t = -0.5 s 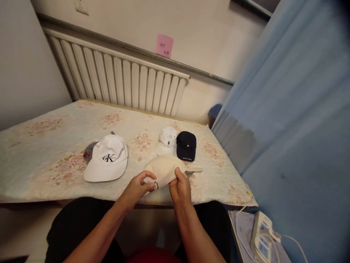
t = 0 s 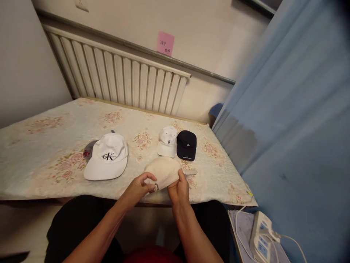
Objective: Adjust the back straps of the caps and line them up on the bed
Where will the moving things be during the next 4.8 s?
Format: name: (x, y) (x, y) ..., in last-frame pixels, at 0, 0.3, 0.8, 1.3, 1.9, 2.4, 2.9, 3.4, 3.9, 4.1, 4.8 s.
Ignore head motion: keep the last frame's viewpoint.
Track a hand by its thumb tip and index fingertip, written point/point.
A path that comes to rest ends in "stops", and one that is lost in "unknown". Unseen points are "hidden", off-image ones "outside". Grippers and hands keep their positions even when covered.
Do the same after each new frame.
right hand: (179, 168)/(174, 163) (180, 167)/(173, 163) (178, 168)/(172, 164) (179, 166)/(172, 163) (177, 168)/(173, 164) (169, 173)/(168, 167) (175, 169)/(173, 164) (180, 169)/(175, 165) (170, 172)/(170, 166) (172, 171)/(171, 166) (167, 171)/(167, 167)

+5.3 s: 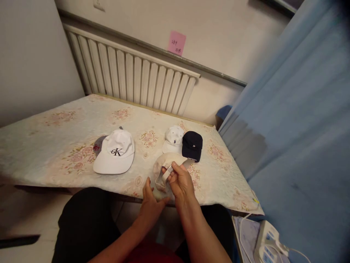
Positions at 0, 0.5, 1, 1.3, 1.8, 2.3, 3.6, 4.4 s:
beige baseball cap: (167, 169) (164, 160) (169, 158) (173, 158) (174, 158) (177, 159) (176, 164) (181, 164)
left hand: (166, 195)/(149, 179) (152, 170)/(142, 155) (152, 166)/(152, 150) (156, 164)/(158, 149) (158, 163)/(160, 150) (160, 166)/(162, 152) (154, 175)/(158, 160) (158, 173)/(161, 159)
right hand: (173, 162)/(175, 161) (177, 151)/(181, 151) (184, 156)/(184, 153) (188, 156)/(187, 153) (190, 157)/(187, 154) (190, 159)/(183, 154) (184, 161)/(182, 155) (181, 164)/(183, 157)

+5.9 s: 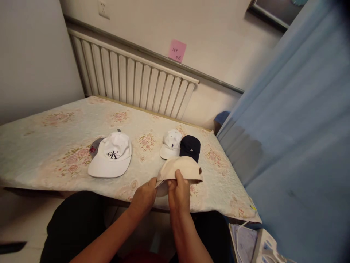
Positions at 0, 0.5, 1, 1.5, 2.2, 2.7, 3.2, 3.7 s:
beige baseball cap: (178, 170) (172, 182) (171, 193) (159, 184) (159, 179) (158, 187) (157, 189) (153, 192)
left hand: (157, 186)/(158, 184) (151, 186)/(152, 191) (150, 192)/(152, 195) (147, 189)/(148, 184) (150, 190)/(154, 186) (135, 175)/(145, 175) (136, 179)/(142, 176) (128, 179)/(130, 177)
right hand: (172, 176)/(171, 172) (175, 176)/(176, 167) (162, 184)/(158, 179) (185, 180)/(183, 177) (164, 202)/(168, 192) (170, 207)/(174, 194) (169, 209)/(171, 195) (168, 211)/(170, 198)

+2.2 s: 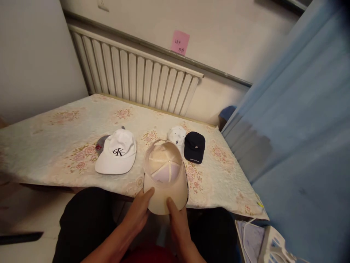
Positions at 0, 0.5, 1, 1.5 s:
beige baseball cap: (165, 176) (164, 183) (163, 186) (159, 189)
left hand: (157, 187)/(160, 183) (141, 172)/(151, 172) (142, 176)/(147, 173) (134, 176)/(137, 174)
right hand: (171, 199)/(174, 188) (176, 204)/(180, 191) (176, 206)/(178, 192) (175, 208)/(176, 194)

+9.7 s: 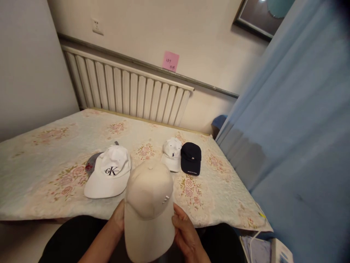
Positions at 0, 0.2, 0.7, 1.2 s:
beige baseball cap: (149, 207) (155, 202) (159, 207) (162, 207)
right hand: (174, 218)/(169, 200) (178, 215)/(173, 197) (182, 224)/(174, 206) (184, 225)/(178, 207)

